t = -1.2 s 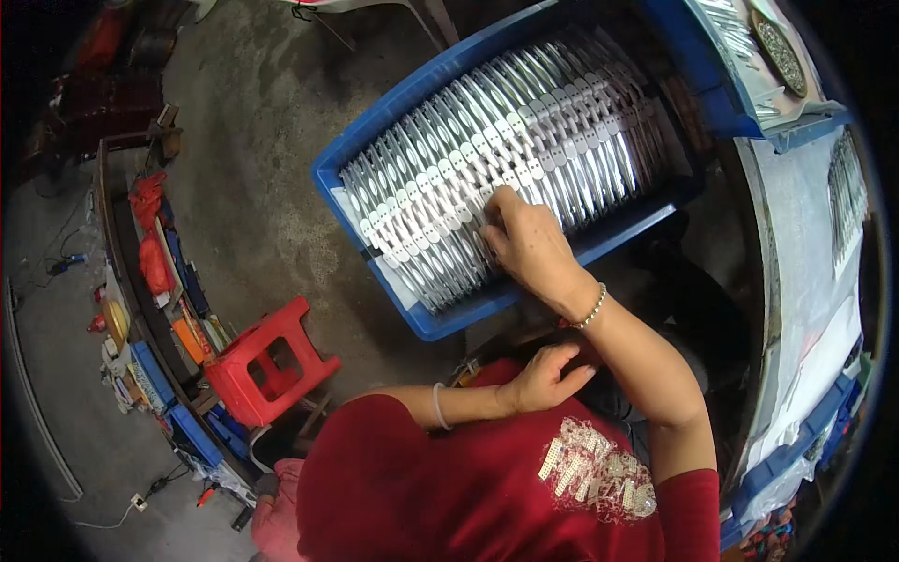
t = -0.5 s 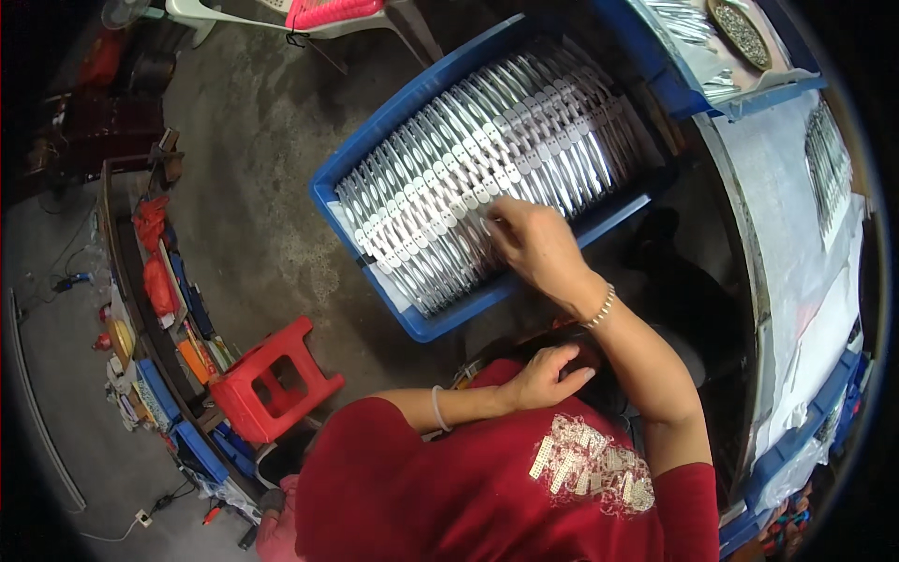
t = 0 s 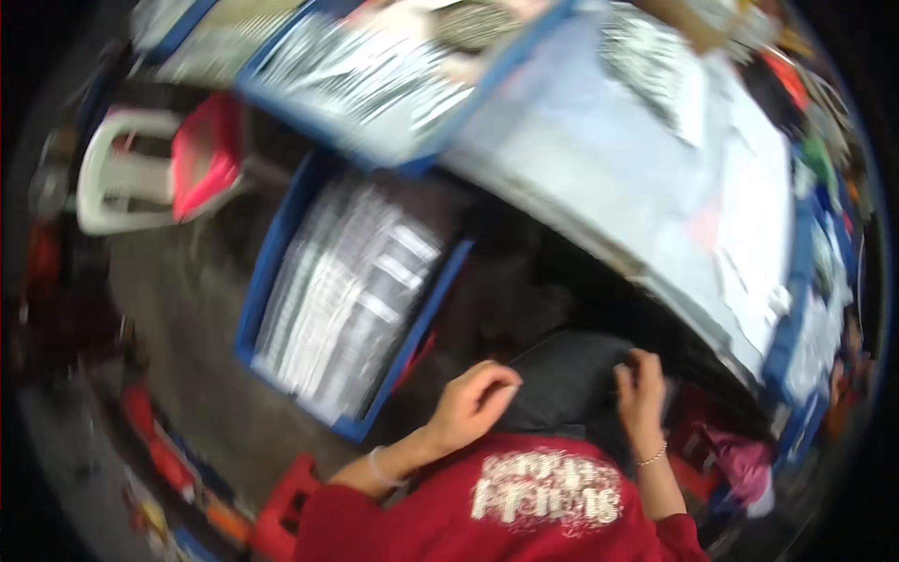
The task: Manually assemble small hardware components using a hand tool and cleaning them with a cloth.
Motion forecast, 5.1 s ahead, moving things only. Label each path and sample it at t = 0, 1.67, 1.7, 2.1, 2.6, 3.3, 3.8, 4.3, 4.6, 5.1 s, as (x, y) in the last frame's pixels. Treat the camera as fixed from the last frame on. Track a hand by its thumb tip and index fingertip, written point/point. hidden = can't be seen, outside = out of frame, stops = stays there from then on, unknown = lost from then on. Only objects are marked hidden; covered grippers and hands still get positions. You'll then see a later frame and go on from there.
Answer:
metal drawing compass with white head: hidden (643, 362) (636, 365) (591, 372) (588, 374) (589, 389) (583, 399) (595, 405) (591, 389) (588, 386)
small screwdriver: hidden (612, 379) (612, 381) (619, 391) (615, 391) (611, 392) (623, 392) (631, 388) (637, 398) (628, 411)
left hand: (510, 387)/(513, 381) (655, 360)/(663, 346) (646, 367)/(653, 354) (599, 381)/(606, 366) (596, 382)/(603, 375) (598, 370)/(599, 396) (591, 380)/(592, 409) (601, 391)/(595, 417) (600, 383)/(599, 399) (594, 389)/(598, 395)
right hand: (622, 372)/(633, 355) (607, 385)/(617, 377) (607, 385)/(617, 377) (608, 392)/(618, 381) (604, 395)/(615, 386) (605, 399)/(611, 387) (620, 380)/(614, 381) (629, 369)/(624, 374) (625, 402)/(629, 379) (627, 433)/(637, 413)

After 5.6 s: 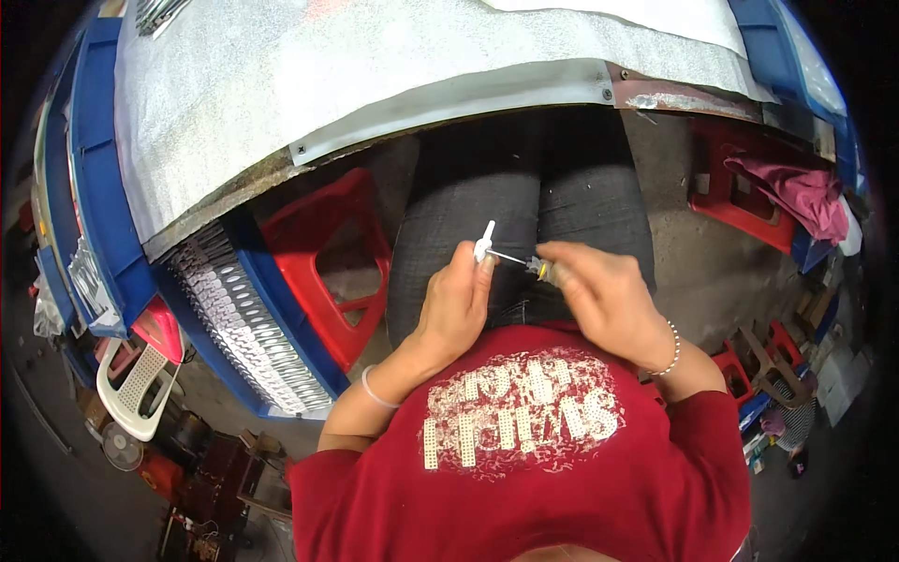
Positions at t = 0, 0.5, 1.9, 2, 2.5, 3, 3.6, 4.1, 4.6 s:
metal drawing compass with white head: (480, 256) (488, 238) (482, 229) (479, 224) (500, 222) (490, 224) (469, 235) (471, 248) (475, 245)
small screwdriver: (542, 268) (509, 251) hidden hidden (543, 252) (537, 260) (518, 254) (528, 264) (501, 250)
left hand: (490, 260)/(487, 260) (492, 246)/(482, 248) (486, 239)/(478, 240) (484, 234)/(476, 235) (505, 230)/(501, 230) (500, 230)/(512, 237) (476, 242)/(491, 251) (481, 250)/(491, 258) (483, 246)/(477, 246)
right hand: (555, 280)/(544, 252) (544, 281)/(521, 256) (539, 279)/(495, 240) (534, 270)/(492, 232) (550, 279)/(542, 236) (560, 279)/(538, 252) (547, 283)/(531, 253) (549, 281)/(536, 254) (528, 277)/(516, 248)

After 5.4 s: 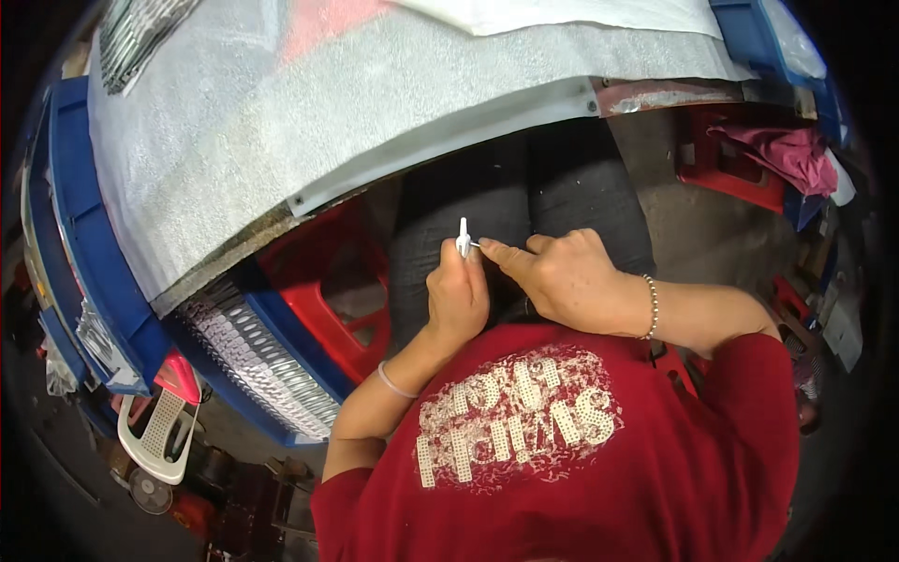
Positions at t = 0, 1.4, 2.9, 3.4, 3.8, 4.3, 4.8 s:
metal drawing compass with white head: (464, 249) (468, 253) (462, 254) (464, 250) (465, 249) (484, 272) (486, 261)
small screwdriver: (480, 246) (483, 254) (494, 258) (510, 256) (520, 252) (528, 245) (528, 245)
left hand: (477, 249)/(470, 255) (480, 257)/(476, 257) (475, 257)/(479, 258) (477, 251)/(474, 255) (472, 251)/(475, 250) (497, 282)/(499, 265) (478, 276)/(481, 260)
right hand: (526, 274)/(492, 241) (527, 294)/(501, 257) (540, 287)/(512, 264) (529, 283)/(493, 250) (518, 268)/(497, 236) (495, 306)/(495, 312) (479, 301)/(496, 312)

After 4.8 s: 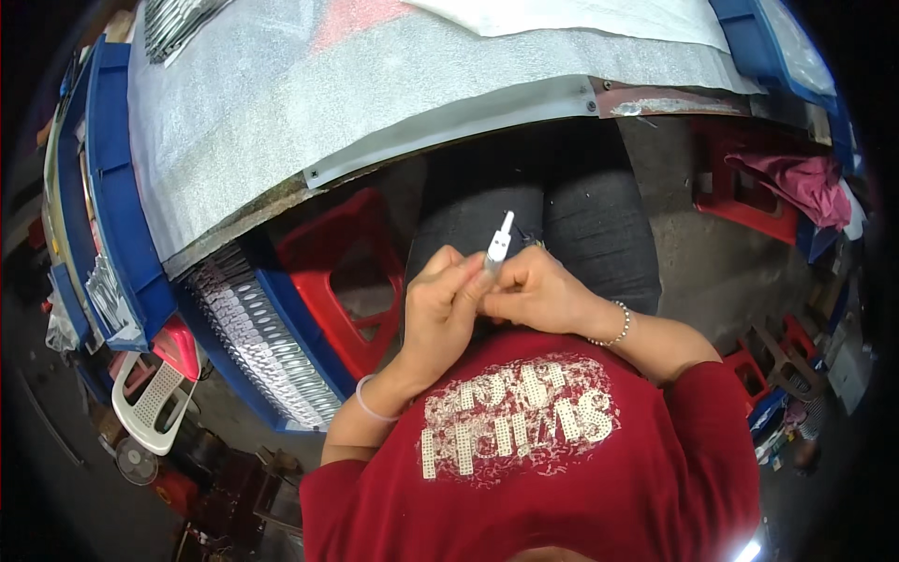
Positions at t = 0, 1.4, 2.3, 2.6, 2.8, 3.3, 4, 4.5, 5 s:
metal drawing compass with white head: (493, 261) (484, 286) (476, 291) (473, 273) (453, 274) (474, 253) (474, 280) (466, 271) (470, 286)
small crumpled white cloth: outside outside outside outside outside (643, 27) (479, 252) (473, 262) (461, 280)
left hand: (484, 275)/(488, 259) (477, 301)/(477, 299) (471, 299)/(485, 283) (466, 279)/(500, 269) (455, 287)/(469, 271) (484, 273)/(489, 259) (477, 294)/(494, 301) (462, 294)/(465, 270) (472, 307)/(475, 285)
right hand: (482, 300)/(498, 313) (471, 330)/(489, 342) (471, 328)/(483, 339) (475, 313)/(476, 320) (535, 274)/(529, 259) (643, 60)/(634, 23) (516, 259)/(503, 243) (507, 263)/(497, 249) (504, 272)/(493, 260)

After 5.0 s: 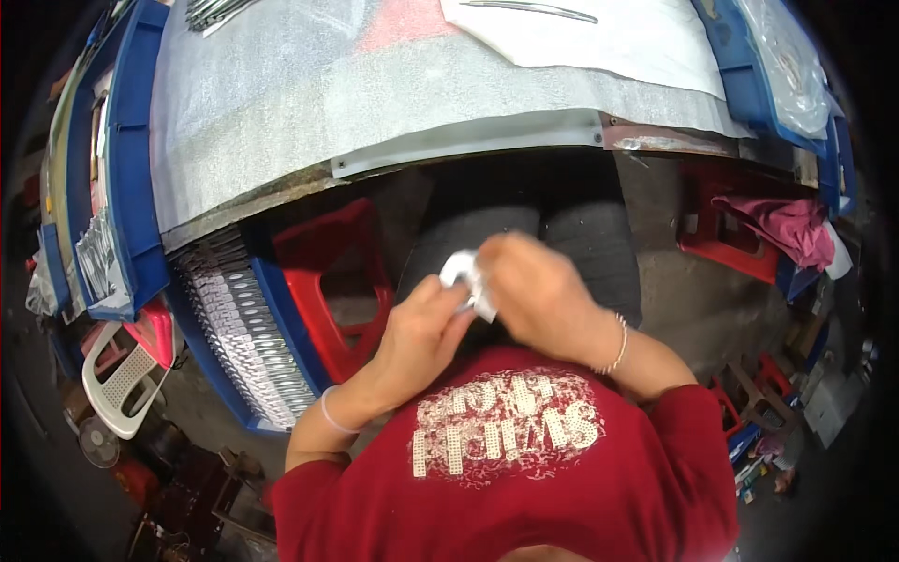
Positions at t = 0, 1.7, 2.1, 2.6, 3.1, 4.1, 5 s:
metal drawing compass with white head: (465, 294) (305, 307) (280, 360) (285, 362) (288, 361) hidden hidden
small screwdriver: hidden hidden hidden hidden hidden (524, 277) (520, 245)
small crumpled white cloth: (468, 280) (692, 28) stops
left hand: (464, 315)/(470, 293) (318, 350)/(303, 319) (224, 558)/(184, 541) (228, 539)/(188, 523) (250, 547)/(217, 545) (458, 311)/(438, 279) outside
right hand: (500, 282)/(492, 269) (328, 325)/(322, 314) (274, 363)/(276, 351) (279, 363)/(269, 354) (281, 354)/(277, 353) (533, 286)/(536, 241) (509, 260)/(517, 243)

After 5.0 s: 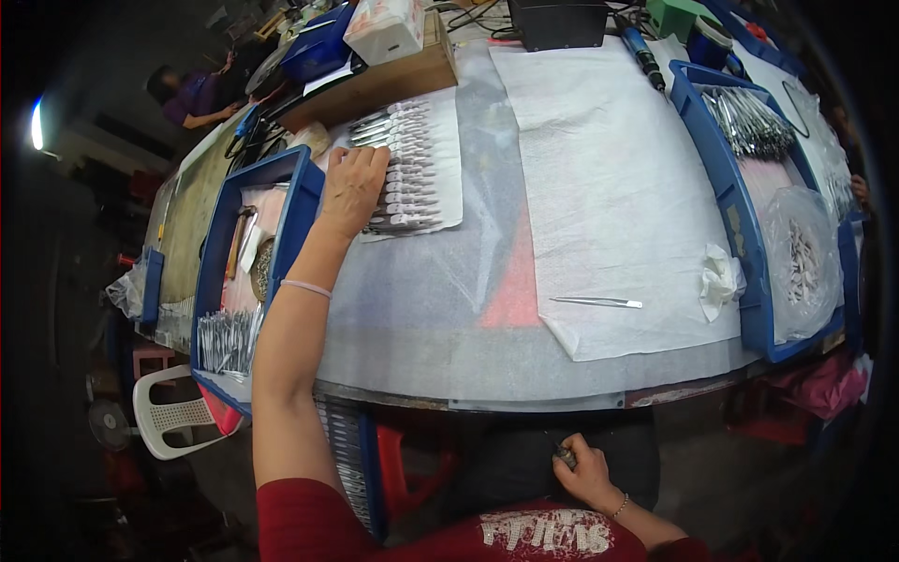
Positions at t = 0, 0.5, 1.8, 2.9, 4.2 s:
small screwdriver: (565, 454) (568, 462) (555, 484) (545, 466) (568, 474)
metal drawing compass with white head: (382, 155) (463, 411) (529, 469) (524, 459) (525, 462)
left hand: (372, 164)/(380, 157) (451, 419)/(469, 394) (533, 475)/(531, 476) (530, 464)/(523, 464) (530, 465)/(527, 466)
right hand: (556, 461)/(565, 448) (560, 472)/(567, 454) (565, 496)/(562, 479) (552, 486)/(546, 466) (560, 481)/(558, 465)

